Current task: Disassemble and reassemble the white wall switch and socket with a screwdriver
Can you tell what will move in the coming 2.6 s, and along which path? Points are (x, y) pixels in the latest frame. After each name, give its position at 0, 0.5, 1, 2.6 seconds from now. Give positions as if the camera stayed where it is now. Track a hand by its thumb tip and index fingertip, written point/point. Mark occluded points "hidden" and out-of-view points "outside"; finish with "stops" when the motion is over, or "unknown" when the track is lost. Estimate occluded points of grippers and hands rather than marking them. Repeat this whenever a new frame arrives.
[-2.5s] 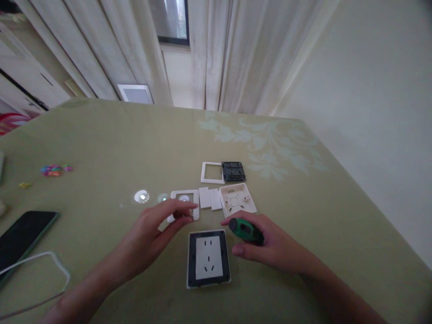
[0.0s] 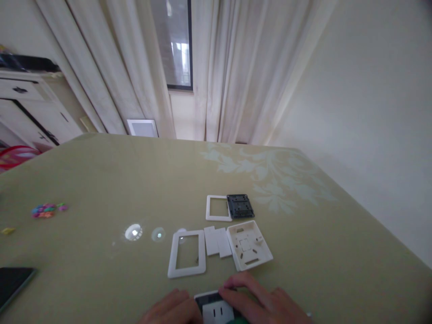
green-handled screwdriver: (238, 320) (259, 308) (304, 284) (223, 266)
five-hole wall socket with box: (216, 309) (218, 313) (221, 318) outside

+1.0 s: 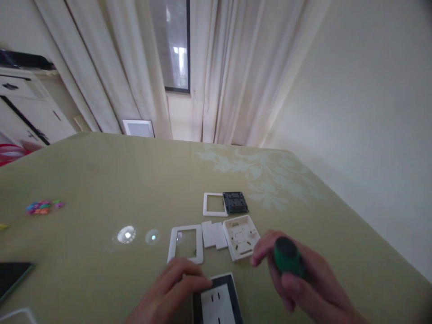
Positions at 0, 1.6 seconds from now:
green-handled screwdriver: (289, 259) (220, 245)
left hand: outside/(210, 280) outside/(214, 269)
right hand: (280, 281)/(255, 258) (212, 268)/(205, 218)

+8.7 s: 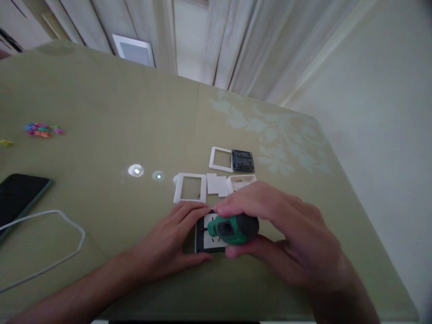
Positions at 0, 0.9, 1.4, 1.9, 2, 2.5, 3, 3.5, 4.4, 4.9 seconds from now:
green-handled screwdriver: (231, 229) (305, 225) (299, 222) (298, 221) (299, 222) (304, 224) (303, 227) (312, 227) (297, 217) (291, 219)
five-hole wall socket with box: (210, 232) (214, 232) (214, 232) (214, 232) (214, 232) (214, 232) (220, 233) (212, 232) stops
left hand: (208, 251)/(215, 218) (194, 192)/(195, 194) (194, 192)/(191, 194) (221, 223)/(224, 227) (220, 223)/(223, 231) (223, 229)/(230, 236) (227, 232)/(227, 230) (210, 246)/(225, 209) stops
right hand: (224, 246)/(214, 215) (337, 224)/(328, 204) (324, 215)/(317, 200) (323, 217)/(316, 200) (324, 218)/(317, 200) (330, 222)/(322, 203) (332, 223)/(321, 204) (294, 244)/(344, 200) (297, 243)/(302, 195) (297, 244)/(294, 205)

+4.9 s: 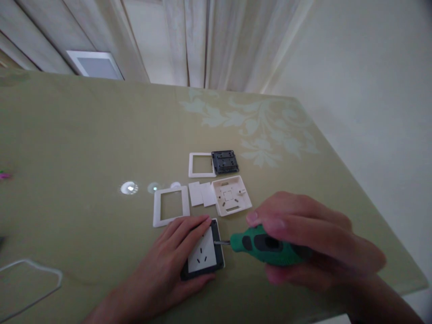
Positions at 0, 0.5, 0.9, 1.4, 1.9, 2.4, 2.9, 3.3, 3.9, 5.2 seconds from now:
green-handled screwdriver: (260, 246) (257, 259) (255, 270) (243, 274) (267, 275) (258, 265) (272, 279) (266, 267) (261, 264) (258, 256)

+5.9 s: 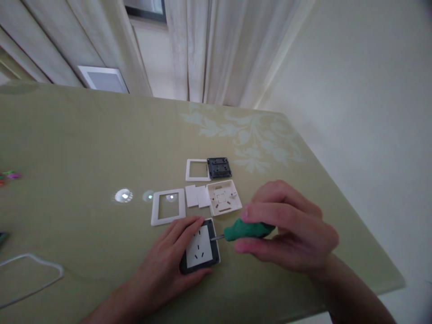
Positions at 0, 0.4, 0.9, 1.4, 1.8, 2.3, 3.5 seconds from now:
green-handled screwdriver: (243, 231) (244, 230) (241, 229) (247, 241) (246, 225) (220, 257) (255, 183)
five-hole wall socket with box: (200, 246) (200, 246) (200, 246) (201, 252) (203, 271) outside outside
white socket cover frame: (169, 206) (169, 206) (169, 206) (169, 206) (169, 206) (169, 206) outside
left hand: (201, 260)/(205, 220) (202, 260)/(204, 219) (202, 259)/(204, 219) (204, 254)/(205, 215) (208, 248)/(204, 213) (202, 268)/(202, 226) (191, 279)/(186, 229)
right hand: (242, 255)/(243, 220) (242, 264)/(244, 219) (230, 261)/(235, 217) (251, 242)/(226, 211) (227, 210)/(252, 206) (206, 268)/(198, 230) (268, 171)/(262, 168)

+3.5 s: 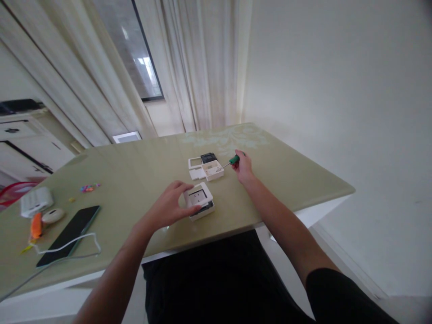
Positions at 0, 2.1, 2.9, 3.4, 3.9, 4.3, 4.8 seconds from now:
green-handled screwdriver: (234, 161) (209, 154) (212, 180) (213, 197) (217, 202) (220, 201) (221, 203)
white socket cover frame: (198, 196) (251, 164) stops
white switch back box: (213, 170) (205, 210) (203, 215) (203, 215) (203, 219) stops
black switch module: (209, 157) (206, 158) (196, 191) (202, 201) (203, 208) stops
left hand: (198, 205)/(192, 188) (209, 223)/(207, 192) (189, 181)/(190, 183) (198, 191)/(199, 193) (202, 222)/(199, 198) stops
right hand: (236, 149)/(234, 151) (204, 159)/(205, 155) (200, 193)/(197, 186) (210, 215)/(201, 190) (212, 222)/(201, 199) stops

